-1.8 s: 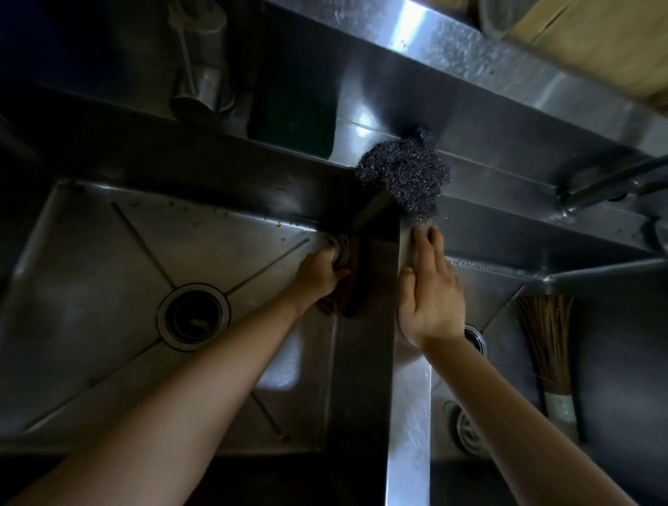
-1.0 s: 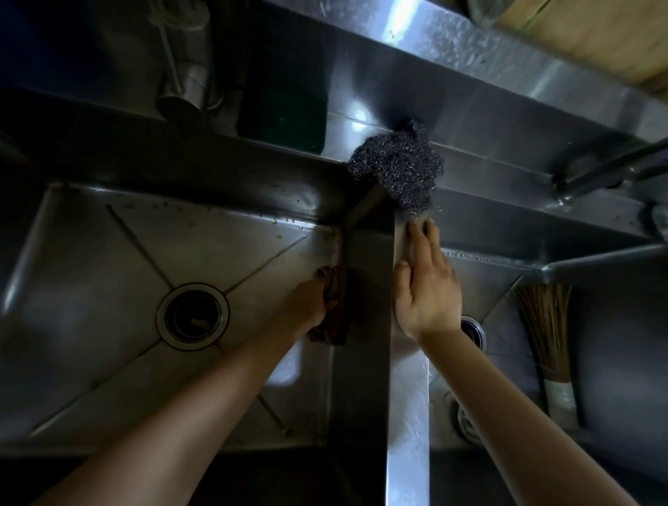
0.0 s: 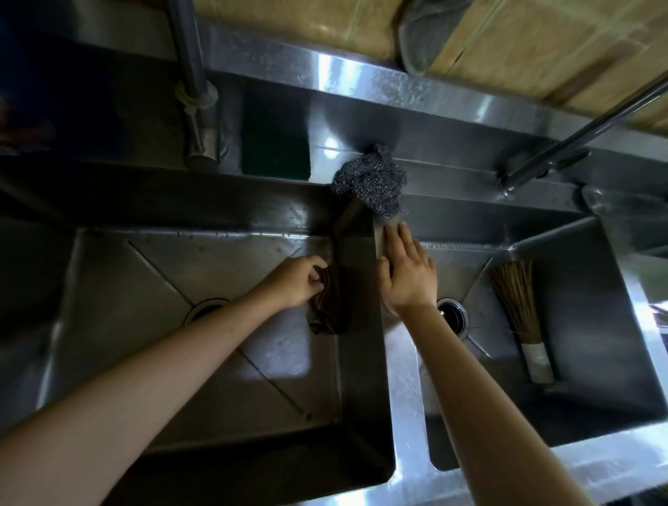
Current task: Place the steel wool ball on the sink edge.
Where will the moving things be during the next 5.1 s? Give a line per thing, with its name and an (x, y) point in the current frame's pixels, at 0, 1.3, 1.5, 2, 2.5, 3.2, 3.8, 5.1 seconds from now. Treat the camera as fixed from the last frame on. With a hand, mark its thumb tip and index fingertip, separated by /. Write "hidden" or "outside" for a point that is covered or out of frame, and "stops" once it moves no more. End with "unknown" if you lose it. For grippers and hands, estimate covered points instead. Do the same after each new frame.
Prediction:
steel wool ball: (372, 180) (369, 183) (369, 183) (349, 189) (313, 205) (214, 241) (156, 229) (132, 195)
left hand: (321, 284)/(324, 266) (351, 195)/(339, 160) (352, 199)/(345, 168) (331, 206)/(323, 173) (297, 232)/(273, 193) (196, 279)/(173, 241) (129, 266)/(111, 223) (109, 227)/(89, 185)
right hand: (382, 257)/(390, 226) (377, 223)/(399, 183) (380, 222)/(396, 180) (367, 227)/(377, 176) (338, 247)/(340, 188) (244, 280)/(239, 216) (184, 268)/(179, 203) (157, 228)/(154, 174)

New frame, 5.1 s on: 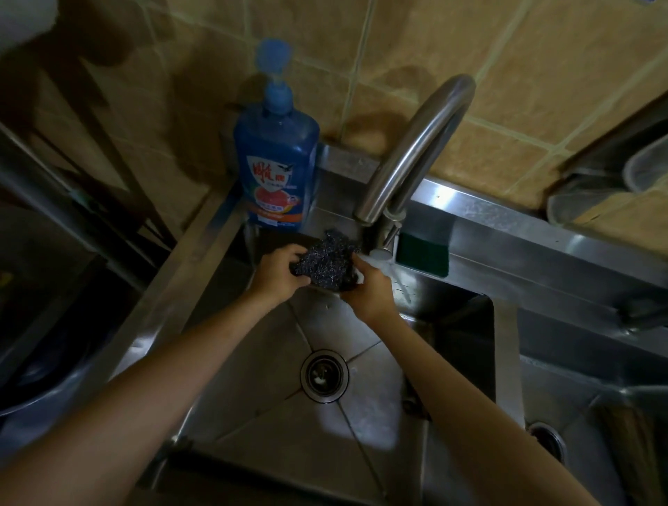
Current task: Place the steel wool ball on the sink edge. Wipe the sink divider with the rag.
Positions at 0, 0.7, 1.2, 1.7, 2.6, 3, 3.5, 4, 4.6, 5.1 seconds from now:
folded gray-brown rag: (414, 399) (414, 399) (414, 399) (414, 399) (414, 399) (414, 379) (419, 383) (449, 316) (455, 316) (448, 317)
steel wool ball: (327, 262) (307, 315) (285, 344) (288, 349) stops
left hand: (308, 280)/(304, 249) (291, 336)/(288, 305) (262, 349)/(270, 329) (263, 351)/(267, 337) (384, 374)/(384, 343) (424, 375)/(416, 345) (433, 370)/(418, 356) (458, 330)/(445, 309) (466, 320)/(459, 315) (457, 319)/(453, 316)
right hand: (342, 290)/(349, 253) (319, 338)/(325, 307) (299, 353)/(301, 332) (308, 372)/(309, 357) (464, 338)/(469, 306) (484, 336)/(499, 287) (486, 339)/(502, 292) (493, 366)/(501, 295) (494, 359)/(490, 285) (487, 310)/(490, 275)

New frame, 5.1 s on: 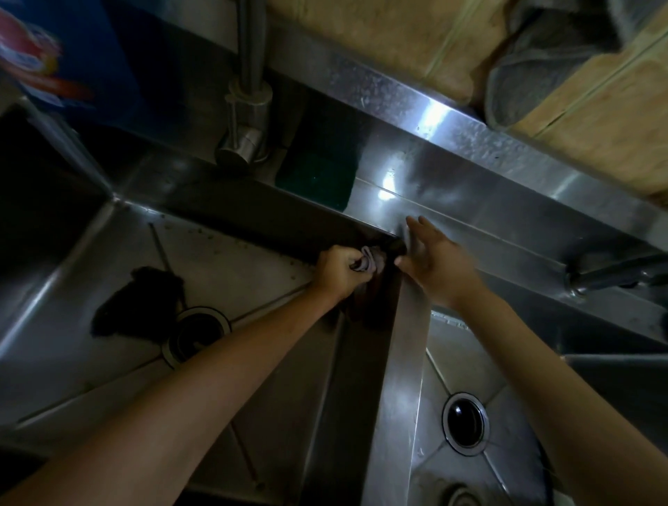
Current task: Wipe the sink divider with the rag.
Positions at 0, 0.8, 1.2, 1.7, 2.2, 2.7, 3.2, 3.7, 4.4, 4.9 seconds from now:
folded gray-brown rag: (366, 271) (346, 289) (343, 292) (346, 273) (349, 265) (350, 267) (356, 265) (367, 256) stops
left hand: (369, 271)/(365, 268) (352, 267)/(347, 288) (351, 272)/(344, 286) (352, 266)/(340, 281) (352, 263)/(343, 261) (357, 263)/(345, 260) (365, 286)/(347, 253) (376, 263)/(351, 242) (365, 265)/(343, 249) (373, 259)/(351, 249)
right hand: (396, 258)/(407, 211) (392, 246)/(396, 209) (393, 248)/(395, 210) (388, 236)/(388, 199) (386, 230)/(380, 198) (389, 230)/(381, 198) (408, 243)/(403, 209) stops

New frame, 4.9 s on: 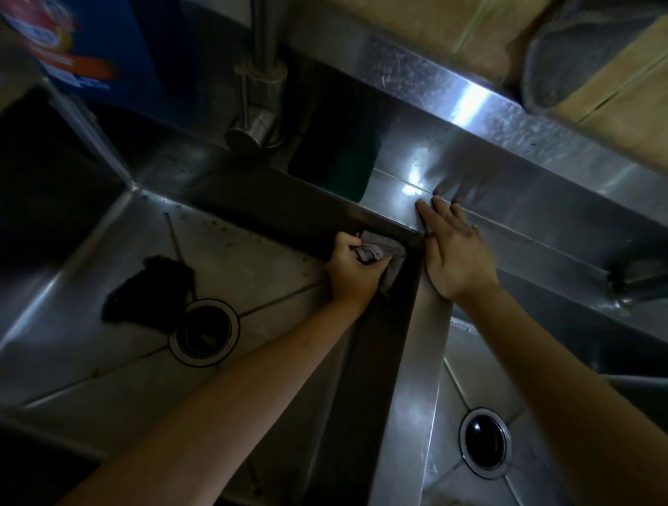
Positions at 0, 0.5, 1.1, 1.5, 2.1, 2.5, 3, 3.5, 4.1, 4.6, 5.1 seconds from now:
folded gray-brown rag: (382, 256) (380, 255) (371, 256) (360, 263) (350, 274) (357, 257) (364, 249) (356, 248) (362, 237) (362, 254) (345, 266)
left hand: (390, 256)/(366, 245) (385, 254)/(363, 242) (382, 262)/(361, 253) (374, 266)/(354, 259) (358, 278)/(346, 269) (361, 257)/(343, 251) (368, 251)/(348, 242) (359, 249)/(340, 241) (364, 237)/(341, 230) (364, 255)/(346, 248) (356, 267)/(337, 261)
right hand: (427, 235)/(421, 199) (428, 235)/(420, 199) (425, 230)/(420, 199) (423, 224)/(421, 199) (423, 225)/(422, 199) (399, 218)/(400, 195) (409, 215)/(406, 195) (411, 217)/(408, 196) (412, 218)/(408, 197) (411, 216)/(409, 196) (407, 215)/(408, 195)

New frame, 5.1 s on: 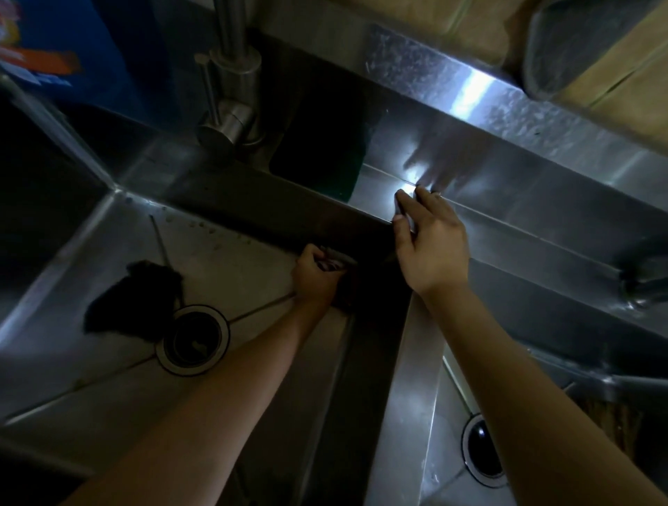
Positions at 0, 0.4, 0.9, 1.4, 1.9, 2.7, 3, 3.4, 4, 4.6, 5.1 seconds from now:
folded gray-brown rag: (338, 268) (333, 275) (332, 245) (333, 247) (334, 247) (323, 269) (320, 276) (322, 252) (331, 233) (326, 232) (316, 237)
left hand: (350, 269)/(329, 264) (342, 273)/(327, 264) (333, 244)/(312, 237) (334, 245)/(315, 239) (334, 248)/(316, 241) (324, 266)/(309, 252) (314, 267)/(301, 253) (321, 249)/(303, 241) (329, 226)/(303, 218) (325, 228)/(299, 218) (315, 232)/(291, 224)

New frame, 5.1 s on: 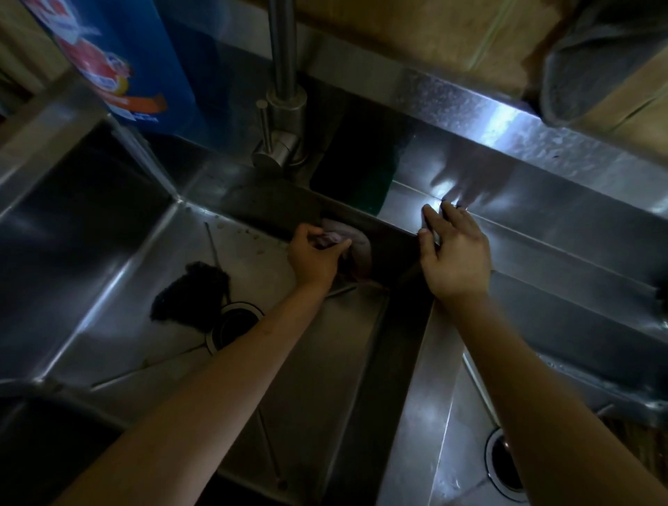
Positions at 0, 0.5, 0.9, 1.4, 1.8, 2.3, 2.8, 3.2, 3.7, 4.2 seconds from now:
folded gray-brown rag: (348, 245) (334, 265) (328, 269) (327, 240) (328, 236) (323, 233) (314, 246) (310, 256) (305, 258) (305, 257)
left hand: (347, 241)/(325, 233) (335, 258)/(316, 251) (327, 259)/(309, 252) (329, 237)/(306, 229) (329, 232)/(306, 225) (324, 228)/(300, 220) (315, 240)/(297, 236) (309, 246)/(291, 238) stops
right hand: (425, 228)/(429, 207) (425, 228)/(428, 206) (423, 229)/(426, 208) (401, 228)/(397, 198) (402, 230)/(398, 198) (402, 230)/(401, 198) (389, 230)/(397, 200) (387, 224)/(393, 201) (386, 224)/(393, 198) (378, 223)/(389, 185)

